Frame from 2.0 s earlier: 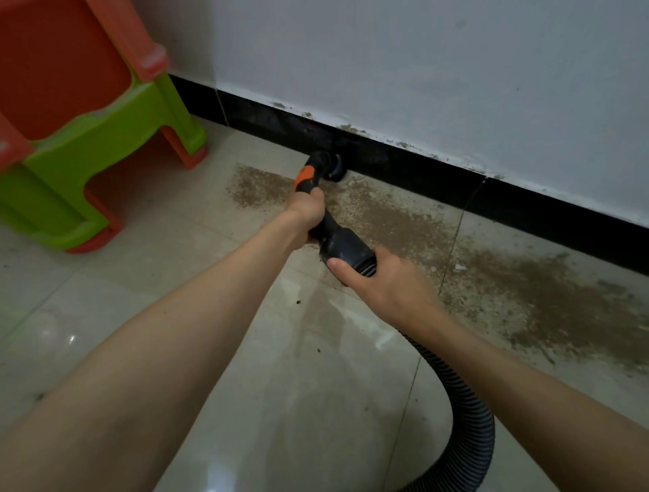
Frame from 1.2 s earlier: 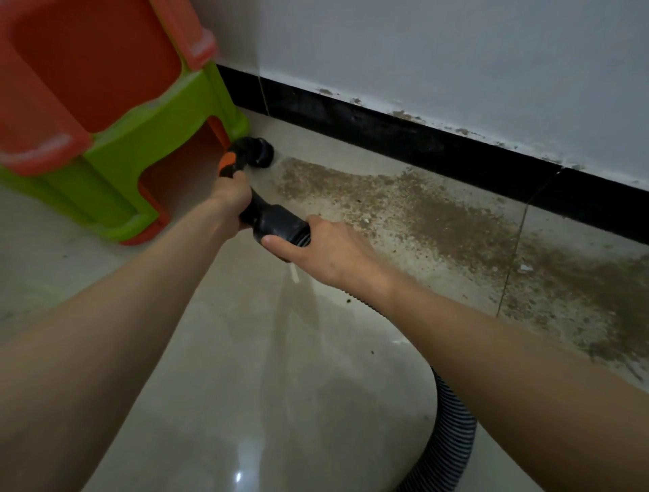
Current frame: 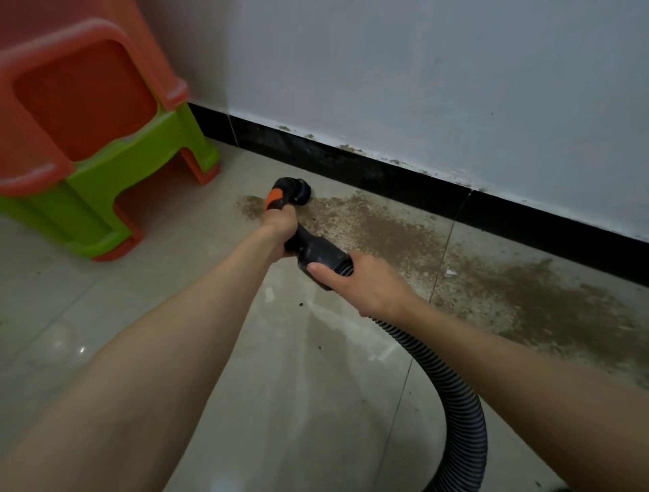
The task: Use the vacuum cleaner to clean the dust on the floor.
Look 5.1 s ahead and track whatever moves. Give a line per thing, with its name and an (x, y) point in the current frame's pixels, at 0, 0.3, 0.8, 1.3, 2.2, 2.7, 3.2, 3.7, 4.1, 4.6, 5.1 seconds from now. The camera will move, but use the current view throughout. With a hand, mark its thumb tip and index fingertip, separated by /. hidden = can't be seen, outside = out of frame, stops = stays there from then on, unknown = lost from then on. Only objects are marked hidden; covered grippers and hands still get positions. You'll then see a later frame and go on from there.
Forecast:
black vacuum hose with orange-trimmed nozzle handle: (311, 249) (350, 249) (361, 252) (286, 222) (253, 271) (276, 268) (330, 280) (386, 281) (379, 278) (236, 268) (217, 286)
left hand: (289, 209)/(288, 216) (329, 209)/(323, 216) (337, 207)/(329, 214) (273, 191)/(266, 199) (227, 223)/(230, 235) (253, 223)/(252, 233) (302, 229)/(298, 238) (361, 226)/(351, 234) (361, 222)/(353, 233) (211, 223)/(213, 237) (192, 239)/(199, 251)
right hand: (307, 263)/(337, 273) (352, 265)/(379, 282) (361, 267)/(384, 278) (282, 234)/(307, 243) (247, 293)/(281, 294) (272, 291)/(307, 297) (331, 303)/(360, 307) (389, 304)/(414, 314) (376, 298)/(402, 309) (233, 290)/(270, 291) (205, 310)/(249, 314)

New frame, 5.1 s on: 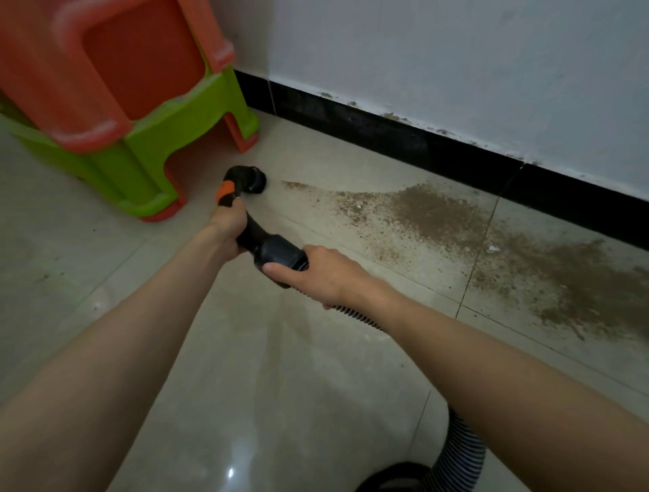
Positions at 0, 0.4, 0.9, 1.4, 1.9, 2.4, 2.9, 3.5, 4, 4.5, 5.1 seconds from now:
black vacuum hose with orange-trimmed nozzle handle: (267, 246) (296, 249) (333, 255) (381, 270) (433, 266) (457, 254) (376, 241) (278, 276) (350, 294) (377, 307) (439, 313)
left hand: (242, 201)/(246, 214) (274, 200)/(273, 213) (306, 204)/(300, 214) (352, 215)/(345, 223) (406, 208)/(394, 219) (440, 193)/(423, 208) (355, 187)/(347, 199) (248, 220)/(246, 231) (310, 233)/(304, 248) (341, 242)/(330, 253) (410, 243)/(393, 251)
right hand: (262, 265)/(299, 274) (294, 268)/(328, 274) (335, 275)/(367, 286) (386, 292)/(414, 303) (447, 286)/(467, 301) (470, 271)/(479, 284) (382, 259)/(404, 267) (279, 293)/(317, 303) (352, 314)/(387, 321) (384, 338)/(416, 340) (457, 347)/(481, 350)

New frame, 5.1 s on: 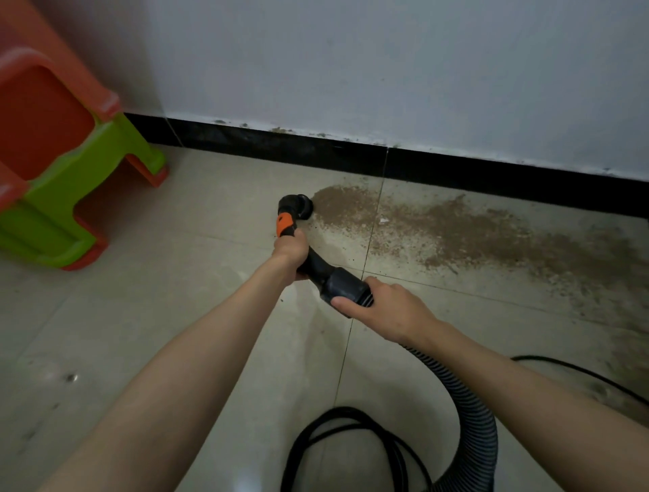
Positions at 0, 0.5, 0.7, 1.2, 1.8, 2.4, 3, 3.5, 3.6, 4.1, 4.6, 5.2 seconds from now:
black vacuum hose with orange-trimmed nozzle handle: (329, 279) (296, 320) (306, 328) (338, 310) (252, 293) (294, 313) (332, 342) (292, 366) (305, 366) (333, 354) (362, 390) (354, 337)
left hand: (299, 231)/(293, 241) (248, 267)/(248, 281) (260, 277)/(258, 288) (311, 258)/(313, 272) (204, 249)/(214, 266) (249, 267)/(258, 283) (285, 286)/(291, 301) (232, 318)/(244, 332) (245, 319)/(257, 331) (275, 300)/(287, 311) (300, 332)/(314, 349) (301, 283)/(308, 300)
right hand: (330, 298)/(359, 298) (304, 342)/(333, 328) (307, 352)/(342, 344) (329, 328)/(350, 314) (238, 301)/(259, 295) (278, 320)/(299, 322) (325, 373)/(349, 354) (287, 390)/(316, 374) (299, 388)/(329, 378) (323, 373)/(350, 367) (355, 418)/(381, 419) (344, 366)/(367, 343)

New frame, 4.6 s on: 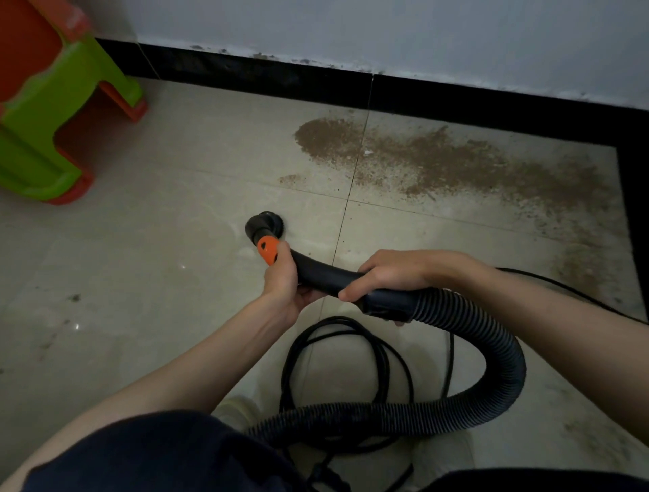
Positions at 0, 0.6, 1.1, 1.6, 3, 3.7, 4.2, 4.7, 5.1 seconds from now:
black vacuum hose with orange-trimmed nozzle handle: (343, 284) (336, 244) (334, 236) (346, 243) (343, 168) (324, 163) (304, 183) (316, 182) (333, 183)
left hand: (287, 241)/(301, 258) (287, 200)/(294, 218) (292, 182)/(302, 207) (309, 194)/(318, 215) (323, 119)/(327, 143) (308, 117)/(310, 139) (282, 136)/(288, 158) (295, 138)/(301, 162) (314, 136)/(316, 159)
right hand: (336, 297)/(359, 304) (326, 260)/(348, 247) (328, 246)/(355, 250) (339, 256)/(369, 262) (333, 168)/(354, 179) (316, 164)/(334, 173) (295, 188)/(321, 193) (307, 188)/(332, 197) (324, 186)/(347, 197)

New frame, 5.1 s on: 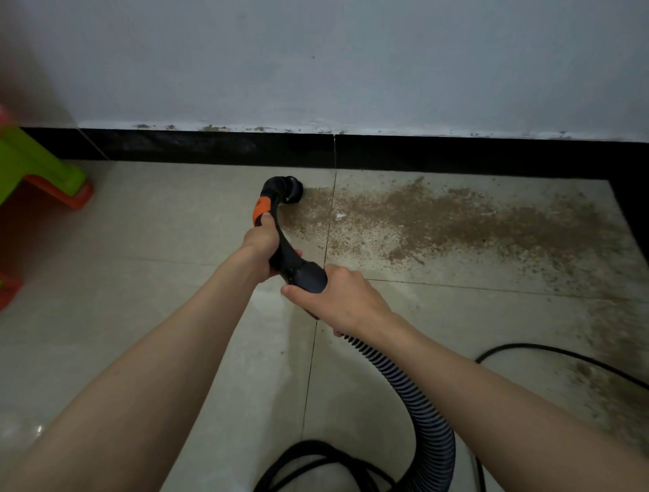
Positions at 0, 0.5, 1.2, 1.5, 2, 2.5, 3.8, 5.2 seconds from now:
black vacuum hose with orange-trimmed nozzle handle: (297, 270) (328, 267) (329, 254) (270, 250) (235, 285) (245, 282) (314, 277) (244, 295)
left hand: (270, 215)/(277, 236) (300, 205)/(304, 226) (306, 189)/(305, 213) (246, 197)/(248, 217) (208, 231)/(222, 253) (226, 226)/(236, 252) (297, 218)/(294, 235) (215, 235)/(223, 254)
right hand: (281, 285)/(314, 290) (311, 279)/(340, 290) (312, 261)/(332, 273) (252, 263)/(282, 273) (211, 306)/(253, 312) (219, 302)/(261, 308) (294, 293)/(328, 303) (220, 316)/(258, 315)

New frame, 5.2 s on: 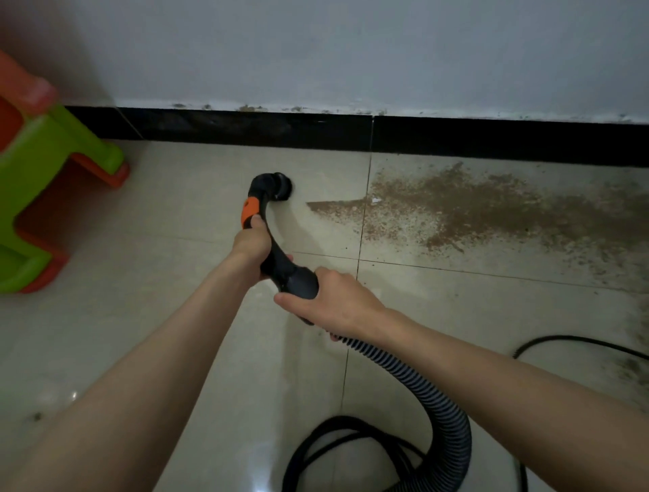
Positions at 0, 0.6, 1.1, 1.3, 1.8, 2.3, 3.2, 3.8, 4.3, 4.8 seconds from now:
black vacuum hose with orange-trimmed nozzle handle: (288, 276) (315, 298) (347, 297) (359, 296) (373, 285) (349, 265) (376, 323) (372, 322) (394, 365) (414, 371)
left hand: (258, 216)/(264, 235) (284, 235)/(292, 252) (316, 231)/(320, 250) (328, 228)/(332, 250) (345, 216)/(347, 238) (323, 202)/(327, 223) (334, 249)/(340, 272) (330, 246)/(333, 269) (340, 279)/(345, 298) (361, 278)/(370, 303)
right hand: (271, 294)/(305, 296) (299, 323)/(337, 320) (333, 318)/(370, 325) (346, 316)/(381, 325) (359, 299)/(389, 310) (336, 279)/(361, 293) (371, 358)/(399, 358) (367, 350)/(396, 355) (394, 410)/(432, 407) (413, 414)/(451, 411)

